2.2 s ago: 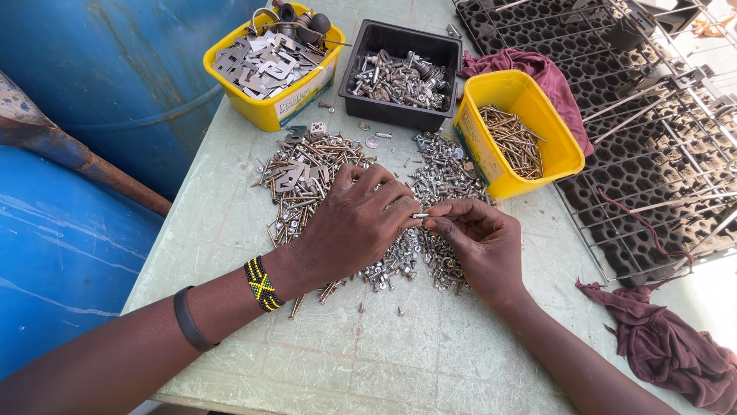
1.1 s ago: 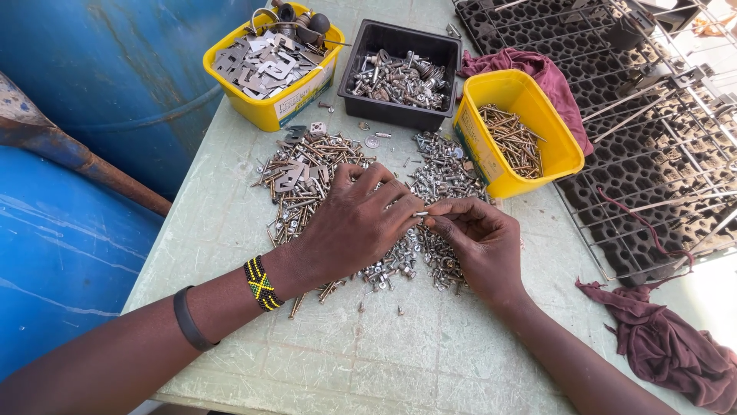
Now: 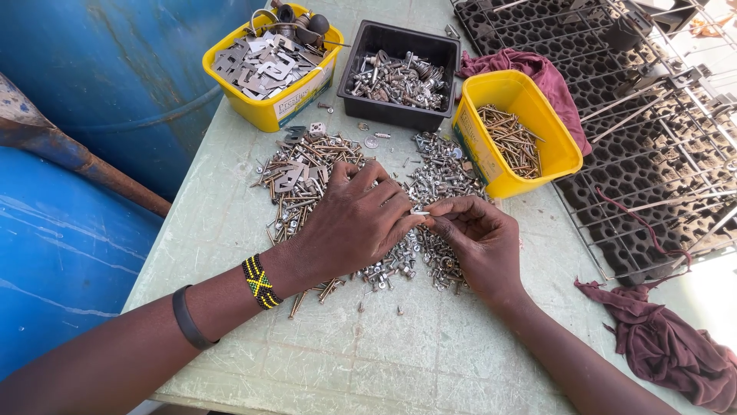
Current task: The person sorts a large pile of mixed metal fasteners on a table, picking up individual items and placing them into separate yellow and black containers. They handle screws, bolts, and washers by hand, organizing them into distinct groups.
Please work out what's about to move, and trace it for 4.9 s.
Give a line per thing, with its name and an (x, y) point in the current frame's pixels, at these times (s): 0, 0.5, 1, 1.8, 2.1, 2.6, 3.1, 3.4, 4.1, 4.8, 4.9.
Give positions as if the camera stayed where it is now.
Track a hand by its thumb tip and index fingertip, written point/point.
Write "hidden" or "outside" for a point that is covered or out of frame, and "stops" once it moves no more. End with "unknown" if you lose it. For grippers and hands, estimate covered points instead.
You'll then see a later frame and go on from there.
left hand: (420, 217)/(405, 211) (420, 220)/(416, 206) (416, 213)/(411, 207) (415, 205)/(416, 189) (386, 188)/(380, 181) (367, 169)/(368, 173) (348, 165)/(349, 151) (348, 161)/(349, 160) (387, 164)/(387, 155) (382, 169)/(392, 155) (351, 154)/(375, 149)
right hand: (428, 218)/(433, 211) (427, 219)/(433, 210) (427, 219)/(433, 212) (428, 214)/(432, 205) (476, 113)/(480, 125) (429, 174)/(419, 166) (409, 243)/(400, 207) (409, 241)/(400, 208) (415, 227)/(414, 196) (494, 165)/(494, 157) (539, 131)/(542, 130)

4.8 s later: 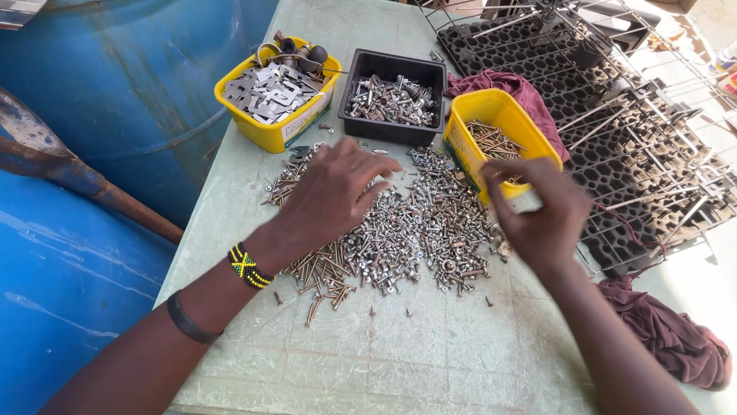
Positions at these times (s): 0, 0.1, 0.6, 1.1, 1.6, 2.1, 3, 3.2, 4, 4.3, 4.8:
long brass screw: hidden hidden hidden hidden (425, 220) (514, 171) hidden hidden hidden hidden hidden
left hand: (387, 183)/(395, 170) (357, 171)/(378, 166) (357, 183)/(359, 183) (367, 170)/(362, 165) (419, 221)/(425, 200) (351, 186)/(362, 188) (385, 194)/(382, 184) (382, 188)/(386, 186) (352, 174)/(357, 164) (367, 197)/(372, 189) (395, 201)/(391, 193)
right hand: (487, 175)/(487, 167) (524, 143)/(527, 142) (490, 188)/(486, 187) (475, 196)/(472, 195) (439, 230)/(433, 222) (517, 176)/(519, 169) (452, 215)/(448, 200) (445, 218)/(441, 203) (526, 153)/(536, 150) (511, 179)/(509, 172) (433, 225)/(425, 205)

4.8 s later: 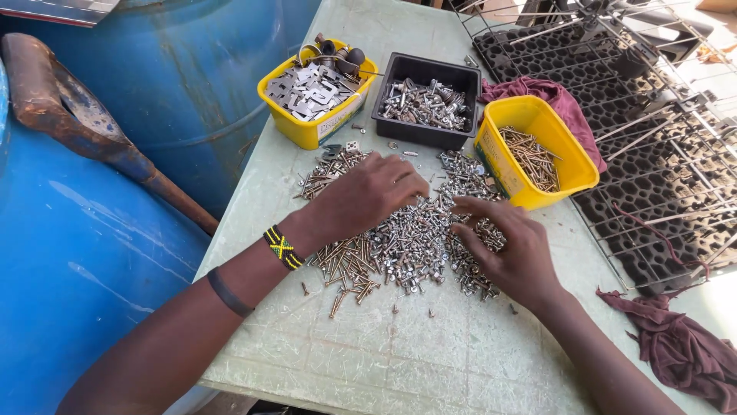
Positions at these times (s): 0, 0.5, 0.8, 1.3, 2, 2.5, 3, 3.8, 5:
small metal bolt: hidden (437, 213) (458, 89) hidden hidden hidden hidden hidden hidden
left hand: (422, 201)/(418, 193) (434, 211)/(446, 206) (395, 177)/(401, 173) (389, 176)/(400, 174) (409, 176)/(405, 166) (410, 167)/(411, 159) stops
right hand: (458, 226)/(452, 206) (443, 227)/(444, 217) (462, 99)/(463, 88) (419, 186)/(412, 182) (415, 171)/(414, 164) (419, 172)/(418, 167) (420, 166)/(417, 158) (421, 162)/(421, 141) (418, 169)/(424, 129)

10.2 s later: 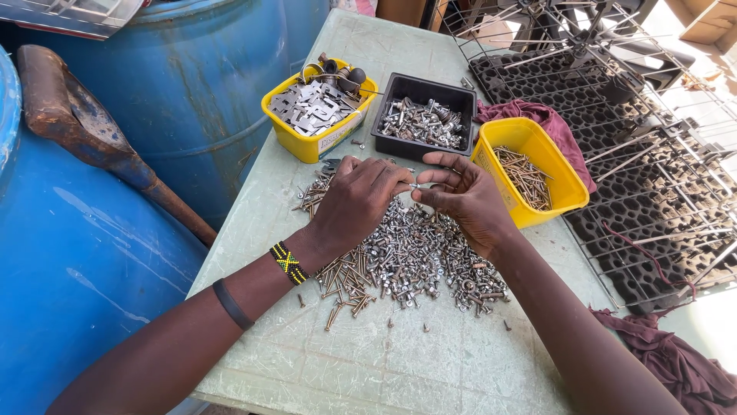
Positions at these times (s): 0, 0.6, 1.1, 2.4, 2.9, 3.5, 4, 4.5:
right hand: (414, 195)/(425, 157) (419, 194)/(416, 167) (417, 191)/(419, 168) (412, 195)/(422, 168) (421, 179)/(425, 166) (414, 193)/(422, 165) (417, 189)/(423, 164) (417, 192)/(419, 174)

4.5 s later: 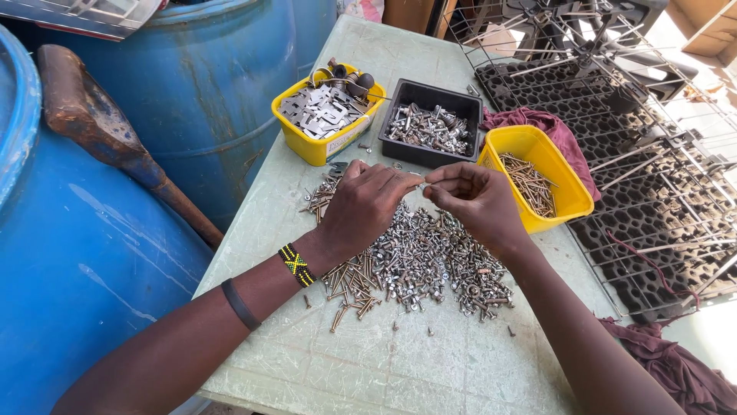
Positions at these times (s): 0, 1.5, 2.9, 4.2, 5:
left hand: (412, 184)/(420, 178) (407, 191)/(404, 184) (392, 185)/(396, 181) (384, 181)/(379, 180) (390, 182)/(394, 182)
right hand: (424, 196)/(427, 178) (418, 197)/(409, 189) (551, 105)/(548, 97) (540, 127)/(542, 121) (447, 216)/(432, 201)

